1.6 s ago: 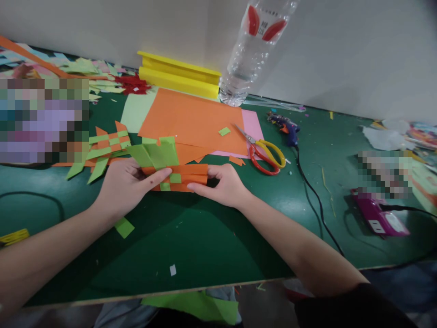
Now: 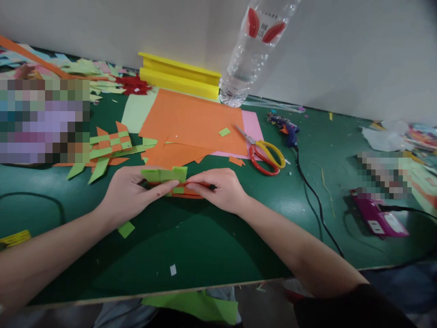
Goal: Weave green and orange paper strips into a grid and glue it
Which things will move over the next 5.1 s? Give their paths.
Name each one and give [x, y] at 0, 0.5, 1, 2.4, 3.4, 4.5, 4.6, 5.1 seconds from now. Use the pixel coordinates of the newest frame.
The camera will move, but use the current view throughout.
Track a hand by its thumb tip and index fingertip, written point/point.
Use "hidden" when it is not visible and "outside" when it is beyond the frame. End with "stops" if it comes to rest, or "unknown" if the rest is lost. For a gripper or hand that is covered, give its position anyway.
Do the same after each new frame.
green and orange woven paper grid: [175, 185] [176, 185] [174, 183] [181, 183] [181, 188] stops
left hand: [177, 183]/[179, 183] [174, 182]/[174, 185] [172, 177]/[174, 177] [173, 198]/[184, 196] [180, 211]/[189, 203] [167, 177]/[178, 174] [170, 179]/[179, 174] [179, 193]/[182, 174]
right hand: [187, 186]/[183, 188] [188, 185]/[184, 186] [187, 186]/[186, 186] [207, 174]/[197, 174] [194, 187]/[189, 182] [191, 194]/[189, 186] [191, 193]/[189, 186] [194, 186]/[191, 187]

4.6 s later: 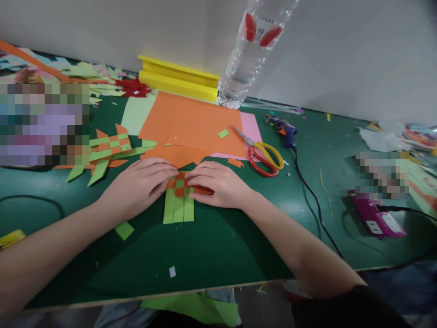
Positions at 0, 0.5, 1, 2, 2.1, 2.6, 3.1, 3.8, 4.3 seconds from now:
blue hot glue gun: [283, 128] [283, 128] [283, 128] [292, 111] [293, 109] [262, 125] [255, 128] stops
left hand: [169, 181]/[178, 176] [178, 194]/[181, 175] [178, 193]/[180, 174] [178, 193]/[186, 183] [179, 195]/[185, 188] [182, 198]/[187, 196] [180, 201]/[195, 200] [192, 187]/[197, 176] [192, 185]/[197, 179]
right hand: [189, 195]/[188, 188] [193, 187]/[190, 188] [205, 174]/[201, 174] unknown

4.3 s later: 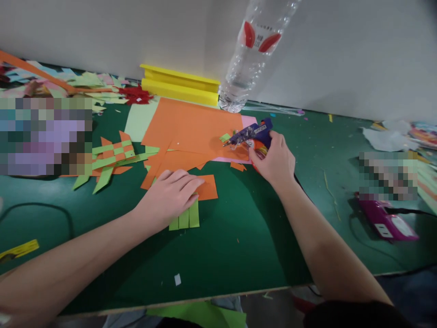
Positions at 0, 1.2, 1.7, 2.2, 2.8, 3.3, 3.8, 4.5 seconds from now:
left hand: [196, 191]/[200, 184] [197, 191]/[204, 187] [194, 192]/[195, 193] [180, 197]/[188, 197] [196, 192]/[195, 192] [197, 194]/[193, 191] [191, 187]/[191, 187] [182, 174]/[187, 176]

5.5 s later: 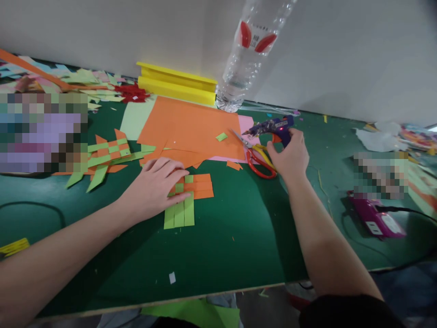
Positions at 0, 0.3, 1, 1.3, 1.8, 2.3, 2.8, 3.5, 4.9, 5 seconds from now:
blue hot glue gun: [275, 127] [273, 128] [272, 128] [272, 128] [265, 127] [258, 128] [241, 133] [218, 152] stops
left hand: [190, 194]/[187, 176] [191, 193]/[186, 177] [191, 191]/[186, 181] [190, 192]/[188, 182] [190, 191]/[199, 186] [189, 189]/[204, 182] [186, 190]/[188, 184] [182, 180]/[182, 187] [180, 176]/[183, 172] [180, 176]/[182, 172]
right hand: [268, 144]/[284, 130] [267, 145]/[282, 131] [266, 144]/[281, 130] [266, 145]/[281, 131] [259, 146]/[275, 128] [254, 147]/[270, 130] [243, 152]/[252, 133] [229, 166]/[228, 148] stops

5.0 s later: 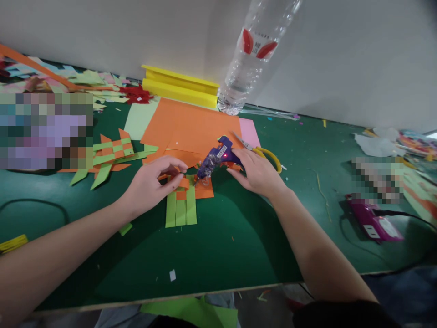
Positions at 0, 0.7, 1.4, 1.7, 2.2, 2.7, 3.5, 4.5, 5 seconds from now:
blue hot glue gun: [216, 156] [217, 155] [218, 155] [217, 155] [216, 155] [217, 155] [219, 155] [251, 142] [287, 135]
left hand: [182, 175]/[184, 172] [190, 204]/[184, 204] [190, 209]/[193, 205] stops
right hand: [228, 169]/[228, 152] [228, 170]/[229, 152] [229, 169]/[229, 152] [228, 169]/[228, 152] [228, 168]/[227, 152] [230, 167]/[228, 152] [232, 167]/[230, 152] [255, 159]/[262, 139] [281, 145]/[295, 142]

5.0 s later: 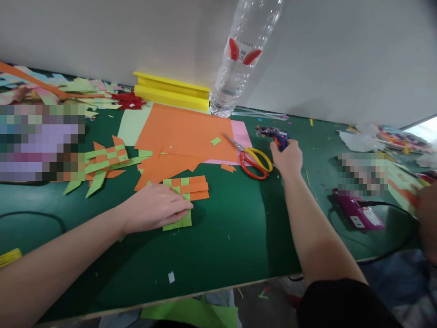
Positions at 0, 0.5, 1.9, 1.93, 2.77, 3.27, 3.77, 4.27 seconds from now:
red and yellow handled scissors: [248, 156] [248, 156] [224, 178] [224, 179] [234, 182] [227, 183] [236, 185] [230, 184]
left hand: [186, 210]/[188, 209] [187, 210]/[188, 209] [187, 209]/[188, 209] [186, 209]/[188, 209] [187, 208]/[187, 210] [187, 209]/[187, 211] [186, 209]/[186, 210] [177, 178]/[184, 174]
right hand: [271, 144]/[284, 141] [269, 136]/[282, 130] [234, 185]/[229, 170] [234, 186]/[228, 171] [242, 190]/[236, 180] [237, 190]/[233, 176] [245, 192]/[241, 182] [238, 193]/[236, 182]

